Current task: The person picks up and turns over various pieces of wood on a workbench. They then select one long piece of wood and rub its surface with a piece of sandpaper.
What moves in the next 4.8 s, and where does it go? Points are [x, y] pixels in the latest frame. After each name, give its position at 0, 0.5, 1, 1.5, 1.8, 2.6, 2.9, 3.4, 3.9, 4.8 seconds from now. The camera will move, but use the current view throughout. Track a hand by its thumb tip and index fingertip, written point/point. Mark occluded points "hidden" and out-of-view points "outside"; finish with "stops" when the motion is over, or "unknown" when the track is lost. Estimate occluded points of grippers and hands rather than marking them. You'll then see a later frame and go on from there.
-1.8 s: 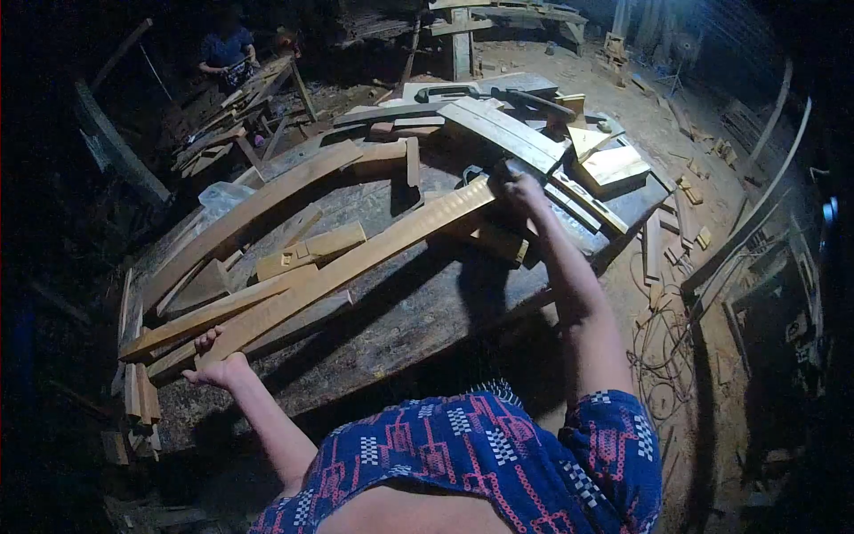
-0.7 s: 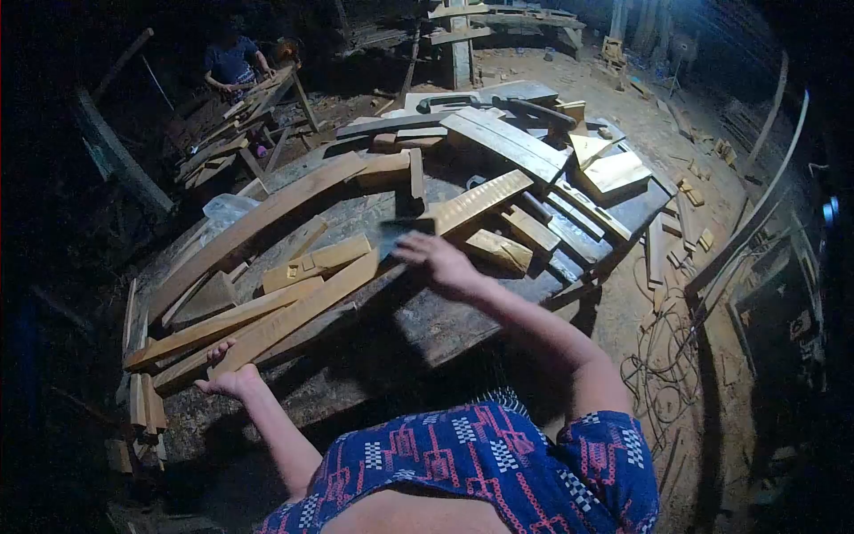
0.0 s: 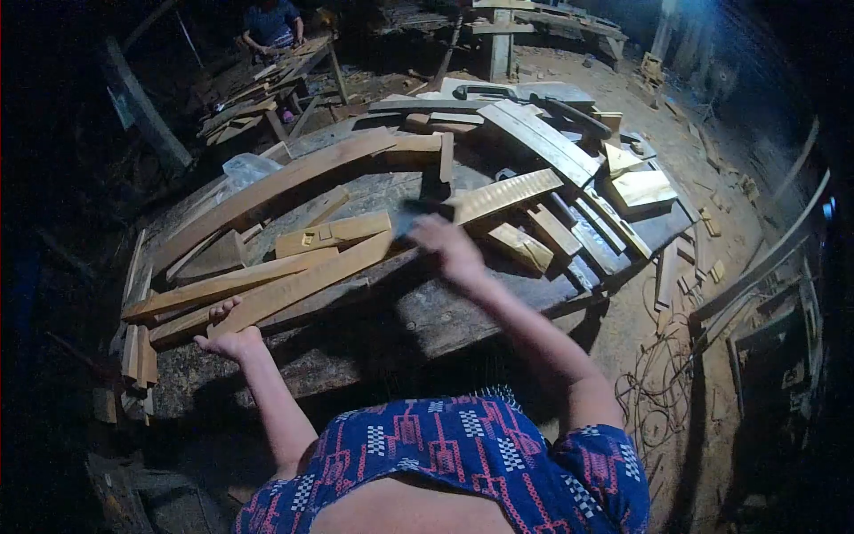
long light wooden plank: [378, 250] [370, 250] [342, 260] [353, 254] [356, 253] [383, 242] [381, 242] [384, 242] [336, 256] [351, 257]
dark piece of sandpaper: [422, 218] [545, 179] [302, 255] [254, 285] [499, 187] [545, 169] [522, 175] [536, 170] [422, 203] [482, 185]
left hand: [194, 338]/[215, 313] [191, 340]/[212, 316] [193, 333]/[202, 299] [198, 331]/[207, 294] [196, 335]/[208, 297] [193, 332]/[209, 300] [196, 334]/[213, 303] [199, 332]/[216, 306] [203, 328]/[213, 299] [209, 331]/[222, 301]
right hand: [445, 246]/[424, 225] [543, 179]/[542, 169] [322, 286]/[298, 269] [279, 322]/[253, 301] [484, 203]/[483, 185] [541, 183]/[540, 164] [521, 193]/[521, 177] [533, 188]/[533, 168] [427, 229]/[417, 204] [476, 202]/[476, 185]

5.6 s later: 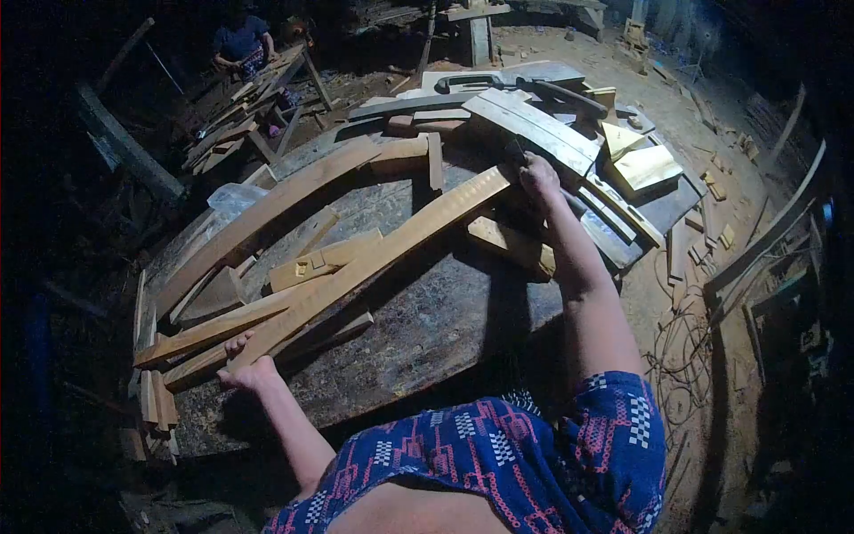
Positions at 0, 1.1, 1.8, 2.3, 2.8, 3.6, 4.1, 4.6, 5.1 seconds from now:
long light wooden plank: [380, 255] [361, 267] [319, 285] [328, 283] [350, 269] [379, 249] [388, 244] [379, 249] [379, 252]
dark piece of sandpaper: [516, 160] [407, 220] [404, 217] [234, 350] [437, 203] [499, 168] [483, 172] [411, 215] [514, 160]
left hand: [218, 369]/[230, 347] [218, 373]/[228, 343] [209, 364]/[212, 336] [205, 373]/[204, 332] [209, 367]/[217, 333] [203, 370]/[218, 344] stops
right hand: [520, 171]/[521, 159] [419, 248]/[401, 224] [412, 244]/[397, 221] [264, 368]/[238, 357] [440, 235]/[425, 216] [495, 188]/[496, 168] [484, 198]/[477, 174] [425, 241]/[410, 223] [513, 178]/[512, 156]

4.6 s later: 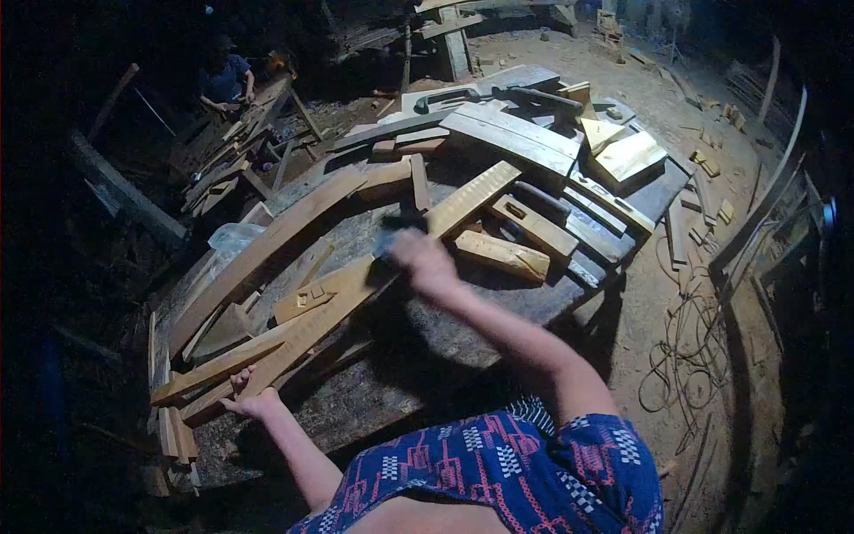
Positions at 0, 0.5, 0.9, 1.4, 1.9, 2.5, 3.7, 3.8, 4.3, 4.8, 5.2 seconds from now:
long light wooden plank: [374, 274] [374, 276] [355, 296] [325, 319] [324, 320] [340, 308] [366, 293] [365, 290] [362, 294] [344, 306] [324, 323]
dark piece of sandpaper: [398, 238] [495, 171] [387, 242] [407, 237] [228, 394] [467, 196] [386, 261] [389, 253] [462, 188] [431, 215] [346, 279]
right hand: [414, 261]/[397, 246] [496, 188]/[492, 167] [396, 274]/[379, 254] [407, 260]/[396, 246] [254, 410]/[236, 403] [460, 217]/[459, 195] [413, 280]/[387, 267] [421, 272]/[394, 260] [460, 210]/[457, 190] [430, 236]/[419, 223] [364, 309]/[342, 291]

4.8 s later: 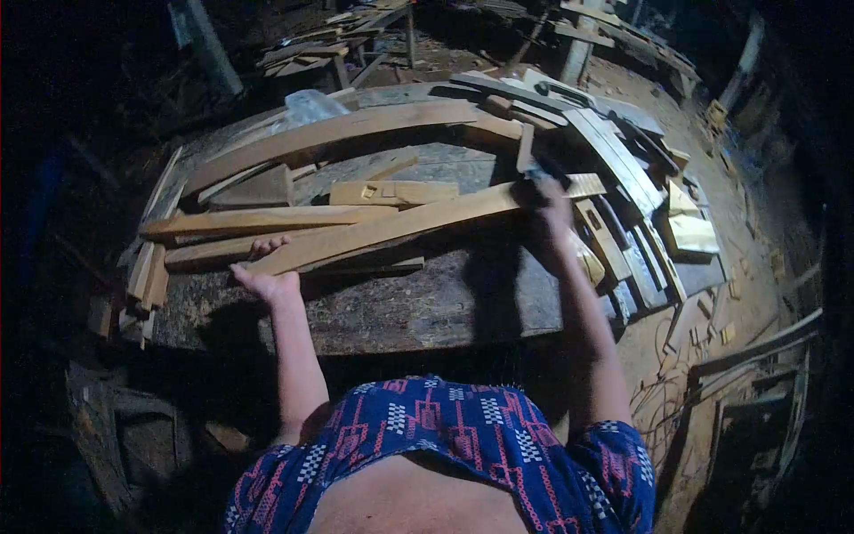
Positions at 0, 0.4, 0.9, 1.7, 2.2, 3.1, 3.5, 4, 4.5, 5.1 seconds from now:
long light wooden plank: [420, 218] [398, 223] [406, 222] [439, 217] [440, 214] [404, 221] [402, 222] [415, 223] [418, 223] [403, 227]
dark piece of sandpaper: [538, 182] [438, 194] [336, 220] [556, 184] [551, 181] [323, 230] [330, 227] [448, 192] [582, 177] [250, 260]
right hand: [527, 199]/[524, 182] [438, 230]/[428, 203] [360, 257]/[338, 237] [550, 205]/[548, 185] [544, 202]/[542, 184] [343, 260]/[324, 240] [358, 261]/[332, 242] [460, 229]/[444, 203] [570, 189]/[574, 171] [267, 295]/[251, 277]

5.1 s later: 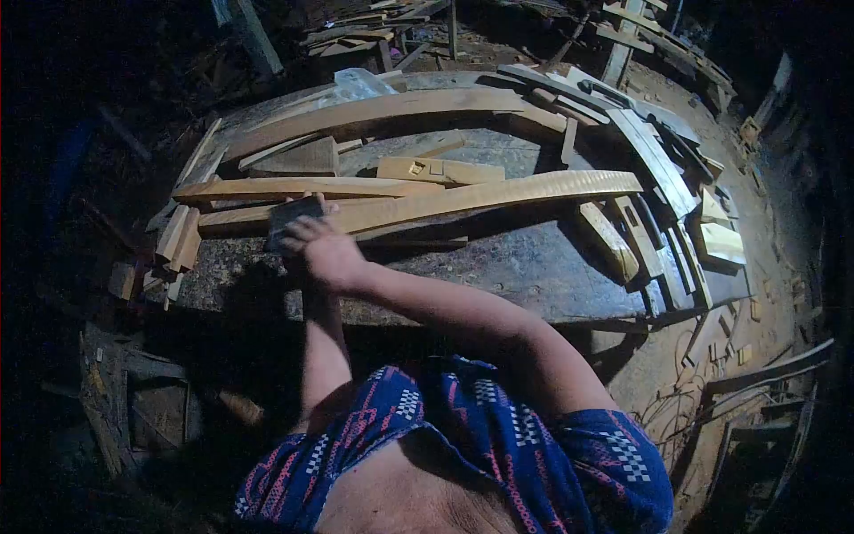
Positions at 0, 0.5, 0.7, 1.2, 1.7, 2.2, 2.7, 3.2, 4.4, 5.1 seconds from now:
long light wooden plank: [451, 202] [464, 202] [474, 202] [475, 203] [470, 213] [473, 213] [476, 210] [475, 206] [470, 207] [500, 201]
dark piece of sandpaper: [295, 220] [587, 173] [563, 175] [621, 179] [616, 178] [620, 181] [618, 183] [618, 180] [616, 180] [591, 177]
left hand: [276, 232]/[290, 203] [271, 238]/[292, 201] [274, 234]/[299, 208] [270, 238]/[293, 224] [284, 246]/[306, 236] [285, 244]/[307, 236] [291, 242]/[310, 234] [292, 235]/[307, 228] stops
right hand: [309, 256]/[294, 237] [566, 188]/[565, 175] [552, 198]/[551, 180] [607, 185]/[613, 175] [607, 195]/[613, 176] [609, 207]/[613, 180] [613, 201]/[611, 181] [617, 205]/[614, 176] [613, 208]/[610, 184] [592, 200]/[588, 177]

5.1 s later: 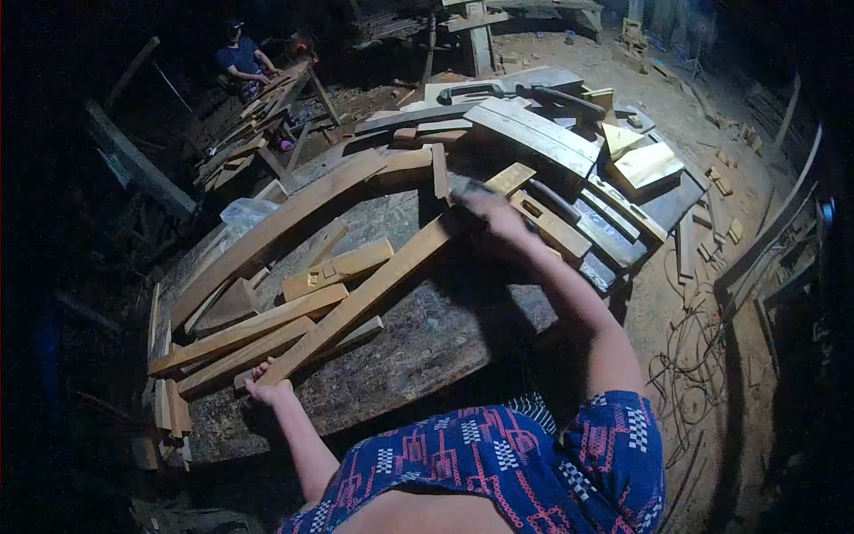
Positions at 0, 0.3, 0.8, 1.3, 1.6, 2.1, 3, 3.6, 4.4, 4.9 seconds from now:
long light wooden plank: [403, 263] [398, 267] [388, 276] [387, 280] [387, 279] [387, 279] [406, 265] [402, 266] [390, 277] [393, 275]
dark piece of sandpaper: [470, 196] [512, 162] [411, 261] [518, 163] [450, 219] [498, 187] [522, 163] [363, 302] [467, 194] [413, 232]
right hand: [482, 218]/[467, 199] [509, 176]/[510, 159] [425, 284]/[398, 265] [515, 181]/[516, 160] [447, 247]/[438, 218] [486, 206]/[483, 181] [521, 177]/[523, 158] [379, 321]/[351, 306] [469, 215]/[463, 193] [429, 256]/[409, 238]

